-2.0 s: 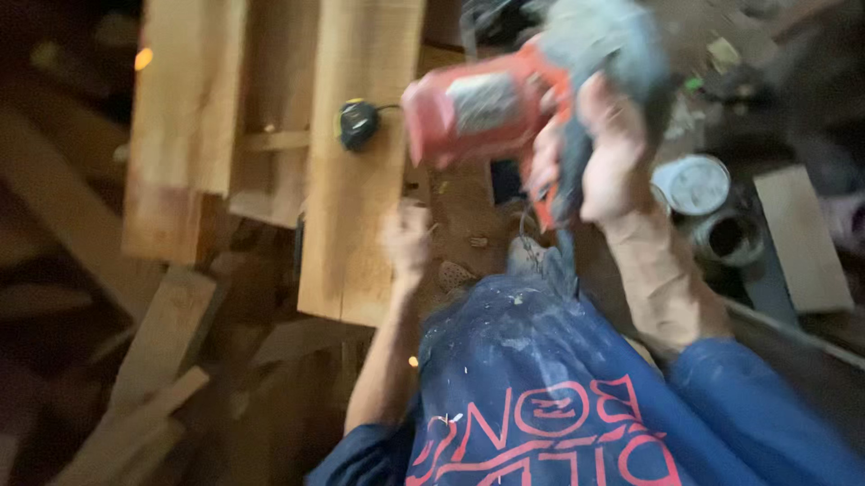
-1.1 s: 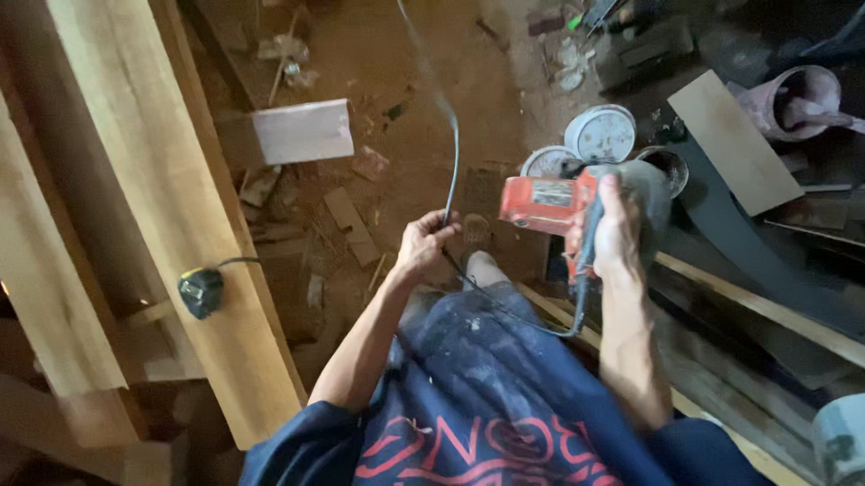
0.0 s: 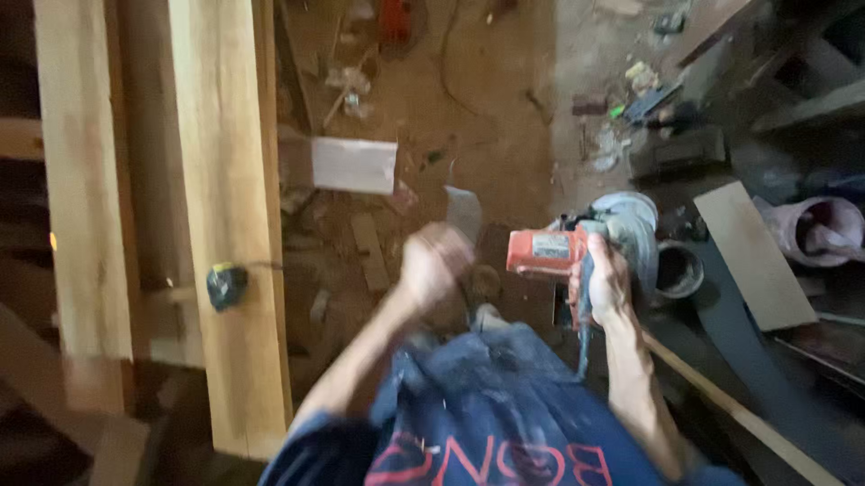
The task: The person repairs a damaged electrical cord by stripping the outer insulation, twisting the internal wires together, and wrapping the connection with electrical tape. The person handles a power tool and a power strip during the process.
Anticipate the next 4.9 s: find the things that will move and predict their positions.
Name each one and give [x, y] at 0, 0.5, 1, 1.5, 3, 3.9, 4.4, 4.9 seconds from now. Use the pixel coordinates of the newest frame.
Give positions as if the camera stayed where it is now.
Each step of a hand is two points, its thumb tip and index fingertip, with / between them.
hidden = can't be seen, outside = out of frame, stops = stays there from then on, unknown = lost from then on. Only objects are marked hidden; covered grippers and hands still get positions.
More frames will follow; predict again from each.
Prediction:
red and grey circular saw: [588, 254] [594, 236] [394, 142] [191, 212] [159, 230] stops
grey power cord: [462, 236] [441, 234] hidden hidden outside outside outside outside
left hand: [458, 233]/[460, 235] [462, 251]/[461, 241] [406, 244]/[405, 234] [373, 218]/[374, 214] [328, 125]/[317, 117] [120, 305]/[139, 270] [252, 172]/[272, 157] [288, 115]/[295, 98]
right hand: [601, 235]/[583, 256] [602, 221]/[584, 242] [363, 212]/[363, 173] [166, 233]/[159, 235] [310, 101]/[312, 97] [381, 86]/[363, 89] [231, 80]/[234, 86] [202, 77]/[226, 97]

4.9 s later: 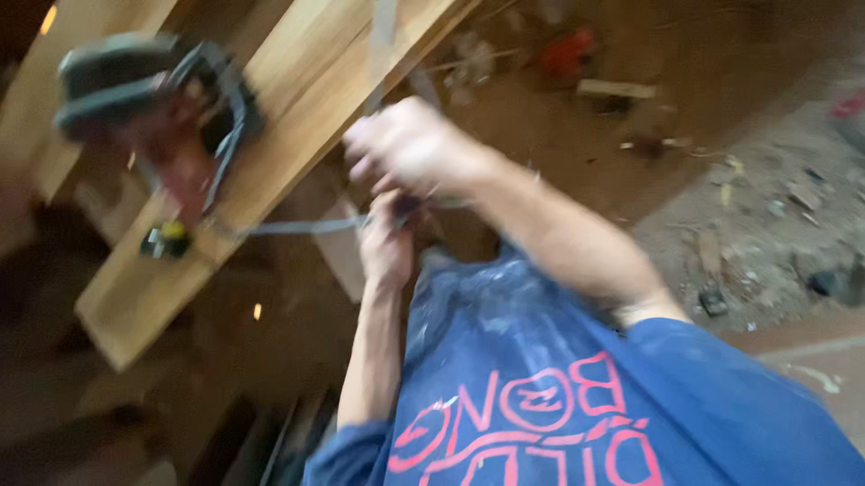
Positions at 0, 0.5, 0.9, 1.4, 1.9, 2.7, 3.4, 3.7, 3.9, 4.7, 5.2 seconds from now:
grey power cord: [358, 220] [384, 170] [414, 157] [430, 186] [408, 135] [405, 151] [482, 133] [551, 84] [539, 91] [473, 133] [498, 154]
white power strip: [616, 89] [616, 89] [616, 89] [616, 89] [616, 89] [555, 137] [547, 170] [566, 173] [551, 168] [501, 145] [597, 213]
left hand: [386, 198]/[403, 185] [399, 146]/[410, 147] [403, 131]/[414, 143] [448, 168]/[454, 172] [517, 164]/[518, 160] [359, 135]/[382, 145] [444, 131]/[460, 135] [534, 137]/[535, 129] [549, 138]/[547, 147] [427, 139]/[440, 145] [441, 144]/[456, 152]
right hand: [355, 143]/[356, 165] [441, 125]/[434, 119] [482, 190]/[480, 193] [501, 136]/[496, 146] [460, 142]/[466, 151] [527, 178]/[534, 154] [571, 70]/[554, 91] [582, 57]/[566, 78] [583, 55]/[562, 76] [533, 151]/[529, 156] [555, 174]/[550, 181]

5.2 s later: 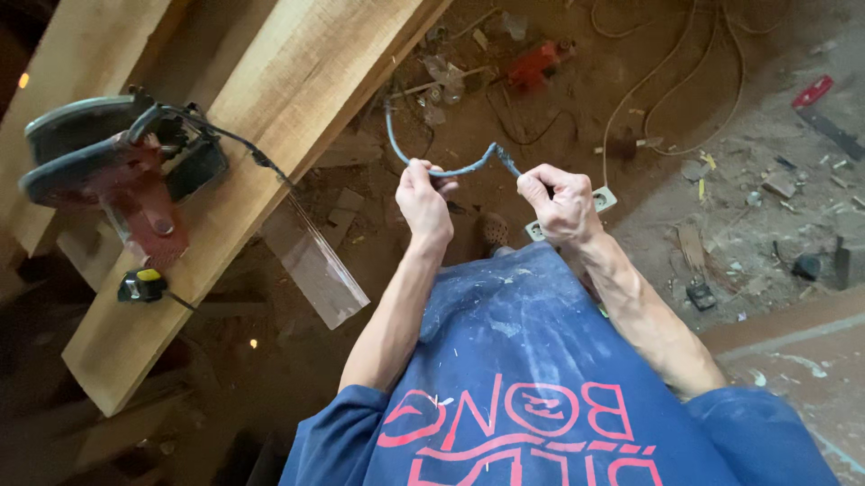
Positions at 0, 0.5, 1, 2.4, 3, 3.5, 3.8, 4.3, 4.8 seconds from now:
red and grey circular saw: [122, 169] [122, 169] [122, 169] [122, 200] [118, 226] [115, 192] [100, 195] [111, 201] [96, 204]
grey power cord: [473, 165] [493, 185] [499, 153] [297, 167] [297, 167] [297, 167] [297, 167] [316, 166] [417, 99]
white power strip: [574, 213] [515, 214] [521, 218] hidden hidden [486, 214] stops
left hand: [412, 160]/[428, 167] [443, 140]/[454, 162] [448, 173]/[453, 192] [249, 327]/[257, 325] [193, 333]/[208, 331] [4, 276]/[37, 228] [29, 263]/[57, 234] [46, 263]/[82, 240] [32, 262]/[70, 237]
right hand: [522, 179]/[520, 186] [551, 200]/[549, 224] [549, 152]/[544, 178] outside/[8, 253] [31, 295]/[42, 278] [62, 262]/[73, 253] [70, 263]/[57, 248] [316, 205]/[320, 188] [393, 117]/[383, 88]

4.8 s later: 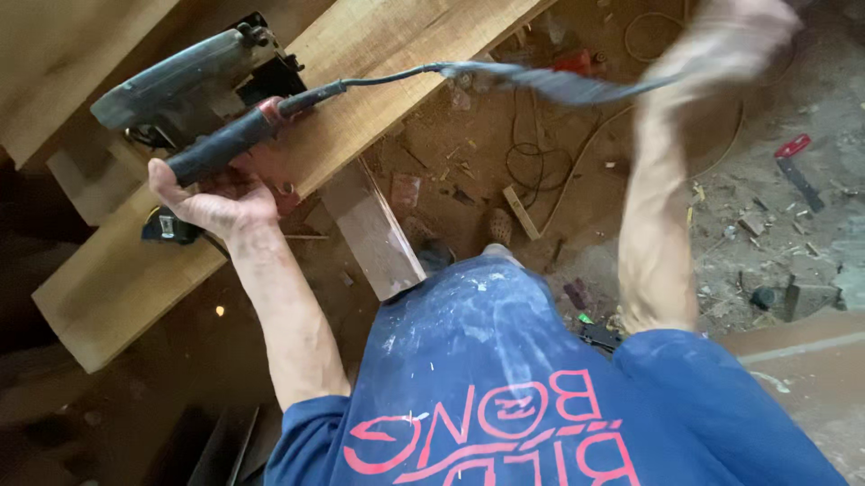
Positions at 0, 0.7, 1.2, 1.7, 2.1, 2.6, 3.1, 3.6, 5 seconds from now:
red and grey circular saw: [210, 124] [204, 107] [204, 121] [193, 158] stops
grey power cord: [568, 86] [461, 227] [492, 197] [488, 178] [459, 114] [447, 52] [376, 83] [316, 154] [510, 62]
white power strip: [522, 212] [522, 212] [522, 212] [522, 212] [522, 212] [522, 212] [522, 212] [522, 212] [549, 165]
left hand: [155, 177]/[184, 155] [151, 167]/[183, 137] [166, 166]/[191, 154] [464, 192]/[456, 194] [323, 178]/[332, 186] [584, 203]/[536, 159] [494, 240]/[479, 221] [518, 188]/[508, 186] [535, 135]/[547, 147]
right hand: [554, 99]/[552, 67] [503, 156]/[514, 138] [542, 135]/[562, 109] [523, 144]/[530, 128] [628, 139]/[633, 134] [405, 107]/[395, 80] [323, 135]/[312, 102] [553, 224]/[536, 209] outside

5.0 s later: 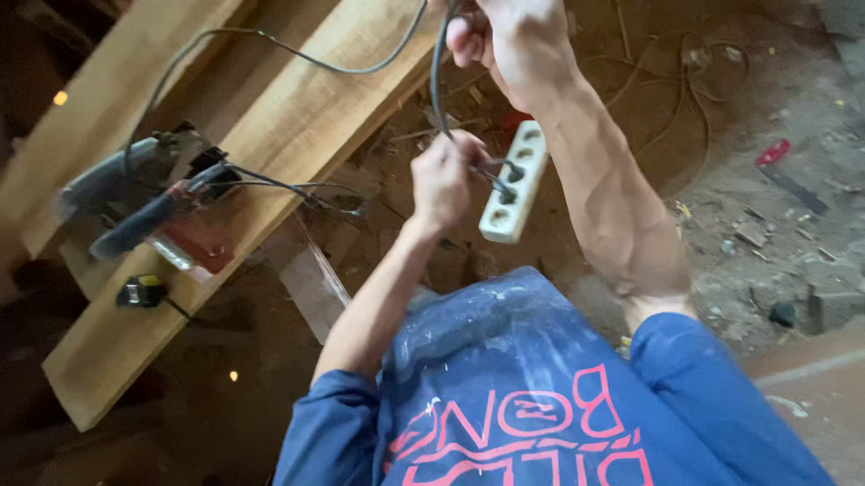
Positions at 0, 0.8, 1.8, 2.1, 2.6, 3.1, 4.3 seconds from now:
grey power cord: [438, 81] [420, 100] [391, 121] [409, 132] [383, 168] [369, 183] [383, 186]
white power strip: [514, 181] [517, 184] [496, 187] stops
left hand: [465, 137]/[481, 149] [503, 237]/[484, 202] [397, 143]/[409, 147] [413, 154]/[420, 141] [380, 184]/[386, 178] [368, 200]/[371, 193] [381, 210]/[377, 192]
right hand: outside/[463, 12] [482, 174]/[478, 192] outside [412, 111]/[402, 100] [392, 158]/[387, 130] [377, 184]/[382, 160] [385, 158]/[381, 160]

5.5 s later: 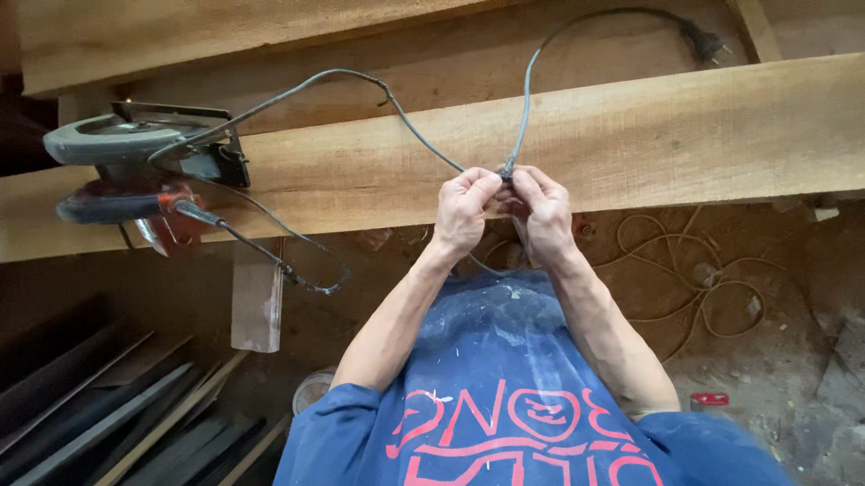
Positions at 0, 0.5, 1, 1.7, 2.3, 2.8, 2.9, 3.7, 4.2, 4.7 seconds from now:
grey power cord: [506, 173] [504, 149] [556, 155] [599, 141] [584, 146] [595, 157] [593, 156] [579, 165] [565, 153] [562, 160]
left hand: [497, 175]/[504, 185] [490, 177]/[498, 182] [527, 182]/[532, 162] [588, 152]/[590, 140] [579, 151]/[577, 147] [581, 166]/[590, 165] [582, 162]/[589, 161] [569, 166]/[574, 159] [559, 159]/[555, 156] [552, 155]/[561, 168]
right hand: [519, 175]/[505, 175] [660, 80]/[621, 97] [751, 65]/[723, 69] [642, 125]/[618, 131] [597, 149]/[598, 143] [626, 146]/[615, 141] [618, 153]/[607, 145] [594, 151]/[587, 169] [577, 148]/[568, 147] [596, 141]/[574, 146]

